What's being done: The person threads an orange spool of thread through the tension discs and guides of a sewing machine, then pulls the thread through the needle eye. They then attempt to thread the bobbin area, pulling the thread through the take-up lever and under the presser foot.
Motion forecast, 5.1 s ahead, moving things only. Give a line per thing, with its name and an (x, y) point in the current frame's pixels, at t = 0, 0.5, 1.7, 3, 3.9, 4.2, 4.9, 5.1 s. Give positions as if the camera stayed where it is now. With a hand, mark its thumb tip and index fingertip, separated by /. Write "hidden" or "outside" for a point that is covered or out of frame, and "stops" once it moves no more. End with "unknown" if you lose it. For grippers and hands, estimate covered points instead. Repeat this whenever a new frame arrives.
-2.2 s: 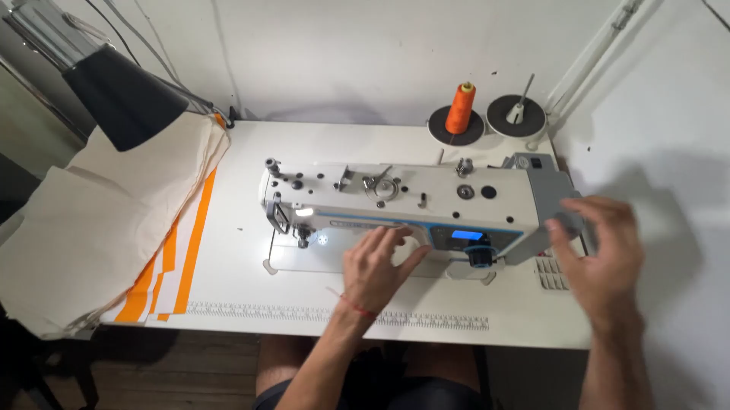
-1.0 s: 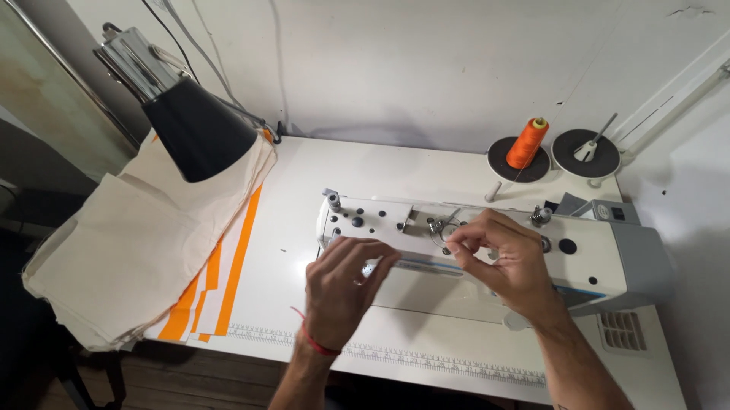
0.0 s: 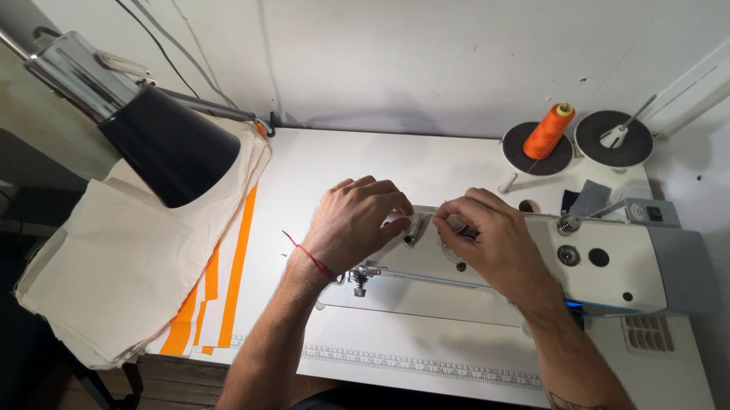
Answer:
orange thread strand: (427, 218) (424, 215) (415, 244) (415, 255) (403, 329) (391, 285) (386, 275) (386, 276)
left hand: (406, 222)/(402, 215) (411, 224)/(407, 214) (396, 240)/(391, 230) (400, 251)/(392, 252) (400, 336)/(399, 329) (386, 300)/(394, 292) (386, 288)/(386, 270) (388, 287)/(388, 269)
right hand: (431, 223)/(440, 219) (428, 218)/(434, 218) (425, 245)/(435, 250) (430, 249)/(445, 241) (408, 334)/(406, 325) (386, 290)/(387, 274) (385, 272)/(392, 268) (383, 270)/(391, 267)

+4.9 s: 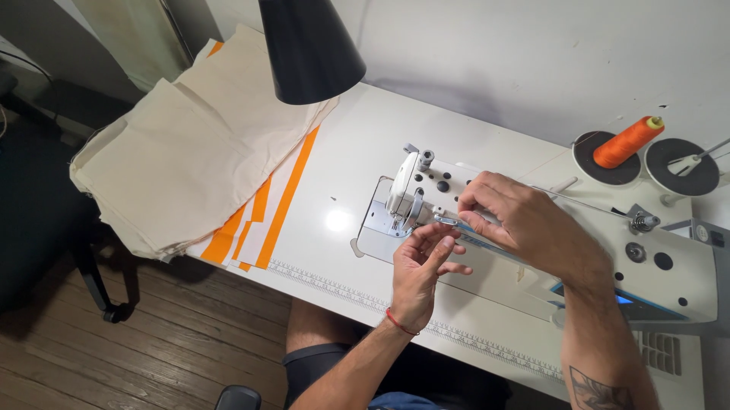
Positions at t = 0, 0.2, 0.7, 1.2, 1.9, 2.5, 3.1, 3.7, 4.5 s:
orange thread strand: (455, 224) (455, 225) (454, 224) (449, 236) (436, 224) (436, 218) (435, 225) (444, 238) (442, 233)
left hand: (450, 238)/(449, 223) (452, 237)/(451, 223) (452, 229)/(456, 226) (448, 241)/(453, 240) (423, 230)/(445, 231) (436, 226)/(441, 223) (435, 230)/(438, 238) (435, 244)/(438, 246) (428, 234)/(433, 237)
right hand: (462, 218)/(467, 217) (460, 216)/(466, 217) (460, 218)/(463, 219) (452, 237)/(450, 239) (446, 212)/(448, 214) (448, 217)/(451, 218) (454, 216)/(444, 196) (469, 227)/(471, 215) (461, 239)/(455, 239)

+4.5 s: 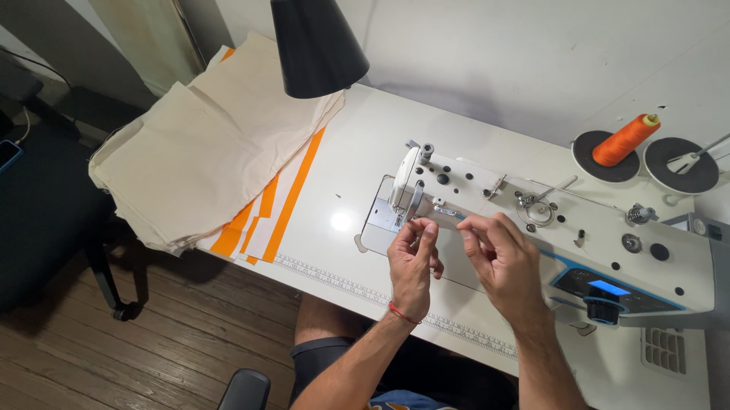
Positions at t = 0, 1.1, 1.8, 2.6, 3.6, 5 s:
orange thread strand: (446, 224) (440, 254) (424, 254) (414, 238) (415, 227) (412, 226)
left hand: (433, 227)/(438, 230) (427, 258)/(425, 260) (421, 255)/(420, 255) (421, 238)/(413, 229) (410, 228)/(412, 228) (404, 227)/(403, 225)
right hand: (465, 229)/(458, 229) (452, 251)/(456, 252) (432, 242)/(435, 237) (422, 237)/(421, 231) (420, 247)/(430, 225) (424, 247)/(427, 224)

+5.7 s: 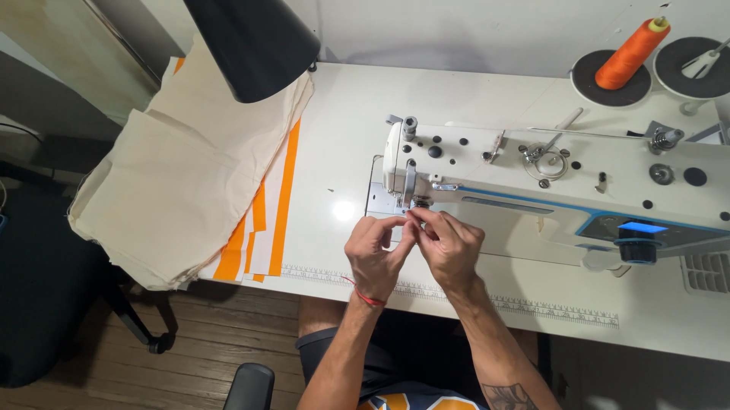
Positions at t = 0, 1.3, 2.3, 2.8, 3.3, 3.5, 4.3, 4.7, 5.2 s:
orange thread strand: (408, 215) (418, 219) (422, 226) (423, 191) (418, 185) stops
left hand: (408, 222)/(407, 222) (415, 225)/(416, 223) (413, 225)/(419, 224) (380, 188)/(383, 184) (395, 192)/(392, 181) (391, 191)/(387, 181) (395, 190)/(396, 184) stops
right hand: (411, 214)/(411, 211) (417, 202)/(416, 201) (422, 227)/(424, 223) (425, 193)/(428, 191) (420, 190)/(422, 185) (420, 191)/(423, 186) (421, 186)/(421, 182) stops

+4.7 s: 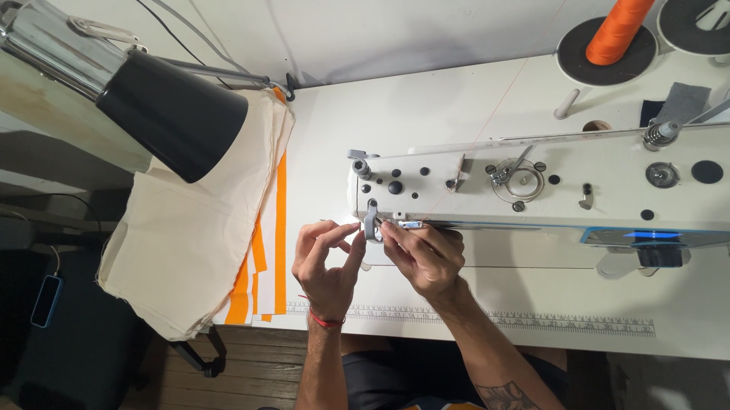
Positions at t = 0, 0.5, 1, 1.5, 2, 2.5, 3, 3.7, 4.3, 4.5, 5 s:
orange thread strand: (380, 225) (379, 224) (378, 224) (373, 223) (369, 222) (375, 243) (361, 249) (358, 249) (369, 231) (374, 230) (373, 244)
left hand: (362, 230)/(356, 224) (365, 231)/(359, 223) (361, 231)/(356, 225) (359, 228)/(357, 222) (355, 226)/(365, 226) (336, 242)/(338, 241) (332, 243)/(336, 246) (349, 253)/(350, 249) (366, 224)/(343, 209) (367, 223)/(345, 215) (365, 240)/(359, 242)
right hand: (384, 227)/(383, 225) (383, 225)/(382, 224) (381, 228)/(379, 224) (375, 228)/(372, 224) (370, 226)/(364, 223) (418, 253)/(421, 245) (391, 278)/(394, 274) (376, 238)/(362, 245) (370, 227)/(369, 254) (384, 227)/(381, 259) (380, 246)/(386, 282)

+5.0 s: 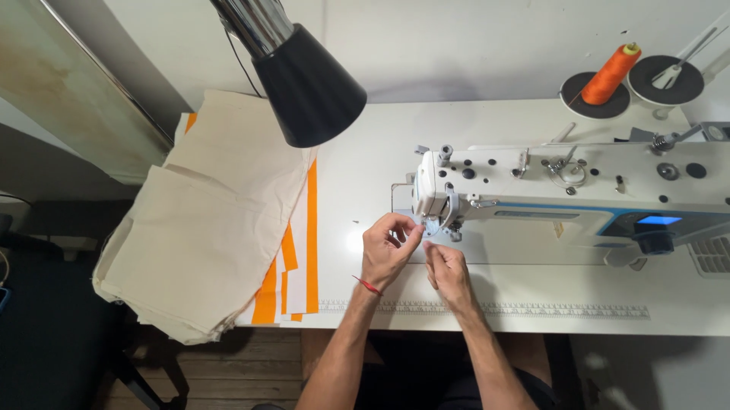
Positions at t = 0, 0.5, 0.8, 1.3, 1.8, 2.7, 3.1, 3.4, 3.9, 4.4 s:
orange thread strand: (425, 235) (431, 231) (423, 221) (413, 223) (422, 245) (424, 230) (422, 222) stops
left hand: (425, 227)/(417, 230) (418, 228)/(416, 232) (414, 222)/(411, 227) (406, 216)/(406, 218) (423, 238)/(422, 238) (422, 227)/(417, 227) (416, 216)/(414, 217) stops
right hand: (426, 240)/(432, 272) (439, 229)/(445, 233) (428, 216)/(434, 227) (408, 228)/(405, 231) (424, 253)/(421, 256) (429, 237)/(427, 237) (431, 228)/(428, 234) (433, 228)/(431, 235) (431, 224)/(430, 230) (435, 222)/(432, 229)

